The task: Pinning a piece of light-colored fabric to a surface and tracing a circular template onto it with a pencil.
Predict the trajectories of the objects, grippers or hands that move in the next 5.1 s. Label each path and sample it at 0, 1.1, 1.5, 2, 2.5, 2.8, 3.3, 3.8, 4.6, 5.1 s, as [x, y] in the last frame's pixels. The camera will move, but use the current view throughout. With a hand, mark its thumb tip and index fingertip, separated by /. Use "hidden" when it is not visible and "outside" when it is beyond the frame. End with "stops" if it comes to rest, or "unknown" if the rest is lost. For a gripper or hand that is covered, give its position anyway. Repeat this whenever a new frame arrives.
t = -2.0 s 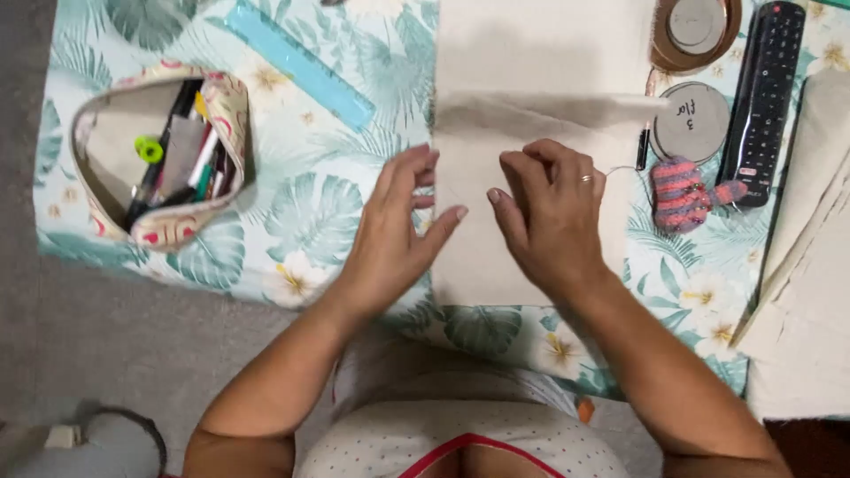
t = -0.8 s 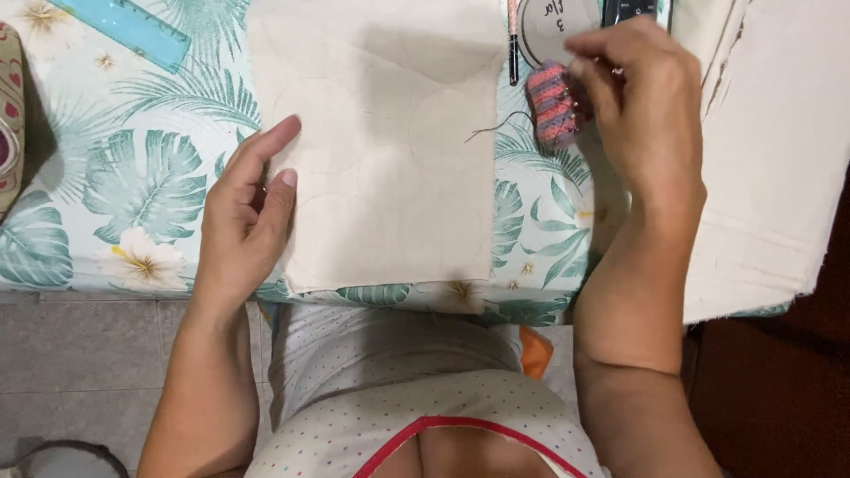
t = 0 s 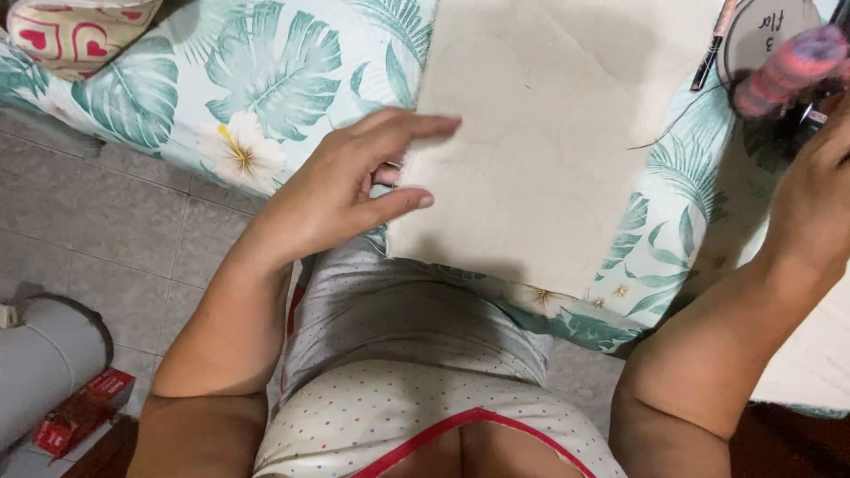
cream fabric piece: [531, 126] [550, 92] [550, 98] [549, 97] [550, 101] [546, 109] [552, 124] [545, 131] [527, 147] [525, 156]
pink striped knitted pincushion: [793, 69] [769, 55] [769, 55] [769, 55] [769, 55] [769, 55] [755, 42] [779, 55] stops
small pale-headed pin: hidden [461, 170] [459, 172] [462, 176] [485, 186] [458, 208] stops
left hand: [433, 190]/[457, 123] [438, 176]/[464, 115] [436, 179]/[462, 114] [437, 173]/[466, 114] [451, 184]/[481, 118] [453, 161]/[479, 82] [467, 133]/[490, 74] [474, 127]/[493, 87] [478, 120]/[485, 52] [477, 121]/[488, 51]
right hand: [813, 114]/[838, 85] [485, 169]/[487, 173] [469, 176]/[471, 177] [478, 167]/[469, 169] [470, 189]/[466, 178] [739, 45]/[752, 71] [809, 21]/[806, 40] [824, 33]/[811, 39] [532, 106]/[523, 102] [512, 116]/[506, 117]

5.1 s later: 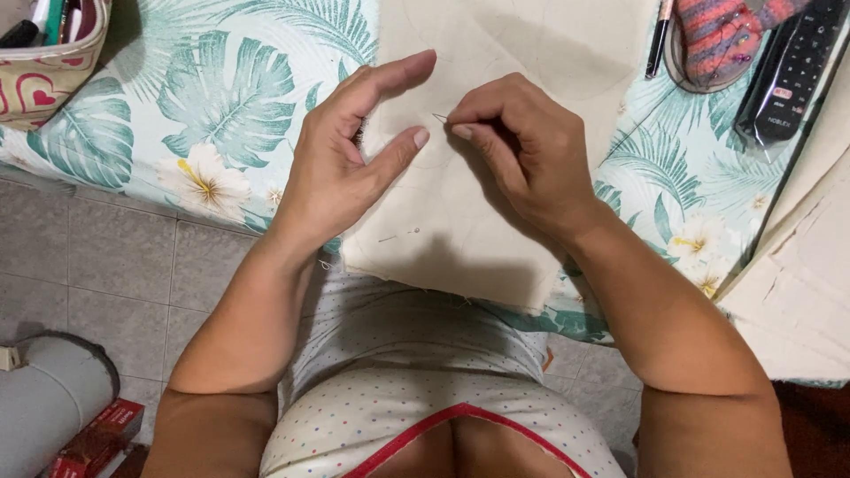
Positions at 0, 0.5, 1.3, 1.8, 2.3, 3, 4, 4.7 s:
cream fabric piece: [478, 159] [479, 157] [506, 130] [505, 133] [493, 143] [476, 137] [483, 138] [493, 138]
green-headed pin: [441, 117] [447, 120] [409, 171] stops
pearl-headed pin: hidden hidden hidden hidden hidden [459, 72] [463, 75] [441, 79]
left hand: [426, 129]/[427, 57] [426, 129]/[429, 63] [429, 156]/[440, 94] [444, 99]/[451, 30] [440, 102]/[449, 39] [434, 81]/[438, 16] [441, 87]/[441, 12] [439, 82]/[448, 13]
right hand: [461, 119]/[455, 121] [471, 107]/[461, 113] [760, 2]/[768, 50] [760, 13]/[748, 36] outside [497, 66]/[490, 67] [489, 60]/[492, 67] [497, 71]/[489, 47]

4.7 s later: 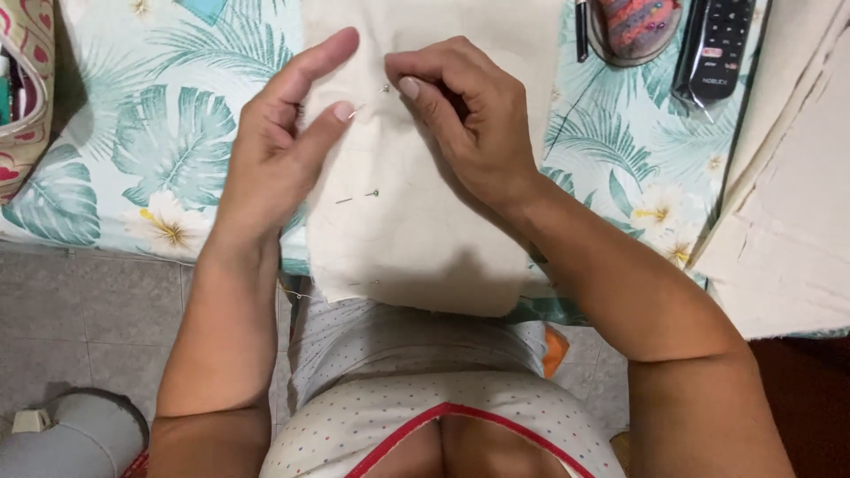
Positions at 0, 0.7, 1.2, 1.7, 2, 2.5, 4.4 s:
cream fabric piece: [418, 146] [425, 118] [425, 113] [413, 107] [404, 115] stops
pink striped knitted pincushion: [637, 21] [637, 21] outside outside stops
pearl-headed pin: [376, 96] [350, 93] stops
left hand: [352, 103]/[351, 38] [341, 14]/[262, 7] outside outside outside outside outside
right hand: [405, 84]/[392, 63] [648, 22]/[657, 8] outside outside outside outside outside

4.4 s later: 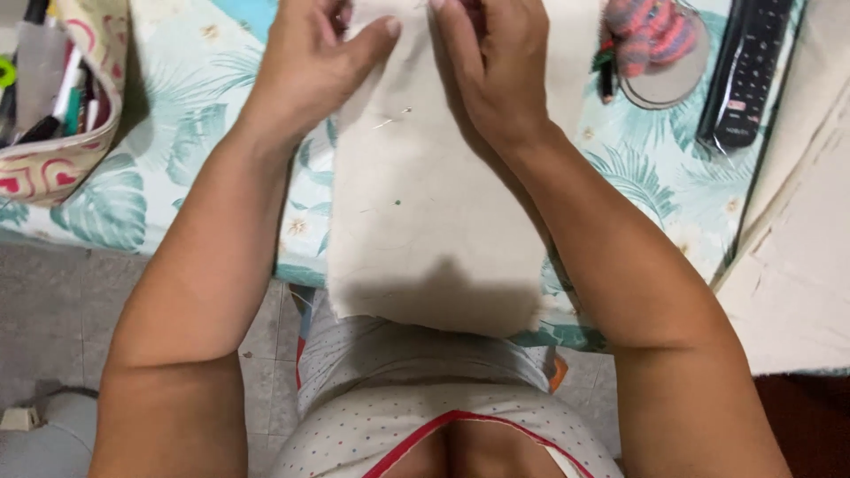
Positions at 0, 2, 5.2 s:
cream fabric piece: [452, 146] [470, 125] [453, 138]
dark red-headed pin: [422, 5] [415, 22] [415, 22]
left hand: [397, 16]/outside [443, 51]/[443, 25] [455, 54]/[442, 6]
right hand: outside/[457, 13] outside unknown

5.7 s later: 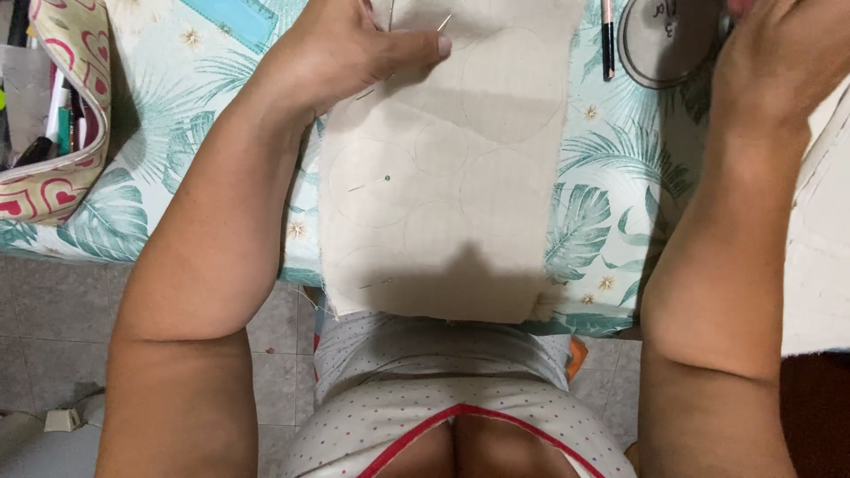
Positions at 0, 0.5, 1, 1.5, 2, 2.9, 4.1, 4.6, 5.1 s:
cream fabric piece: [449, 126] [446, 125] [441, 118] [455, 127] [455, 127] [461, 128] [476, 140] [474, 111] [462, 116]
pink striped knitted pincushion: hidden [730, 14] [730, 14] [730, 14] [730, 14] [730, 14] hidden [712, 20] [716, 10]
teal-headed pin: hidden hidden [505, 68] [512, 66] [546, 36] [527, 57] [528, 26] stops
left hand: [444, 48]/[389, 38] [438, 50]/[425, 21] [424, 29]/outside [475, 65]/[456, 10] [475, 56]/[474, 55] [472, 52]/[463, 77] [449, 132]/[367, 81] [449, 34]/outside [463, 93]/outside

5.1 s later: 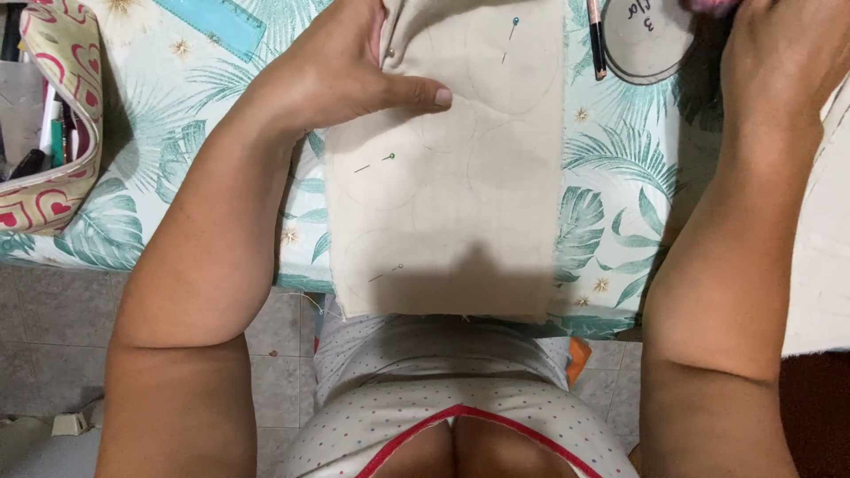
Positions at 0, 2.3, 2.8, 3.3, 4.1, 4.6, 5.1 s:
pink striped knitted pincushion: [711, 7] hidden outside stops
long sewing pin: hidden hidden hidden [500, 91] [547, 61] hidden hidden

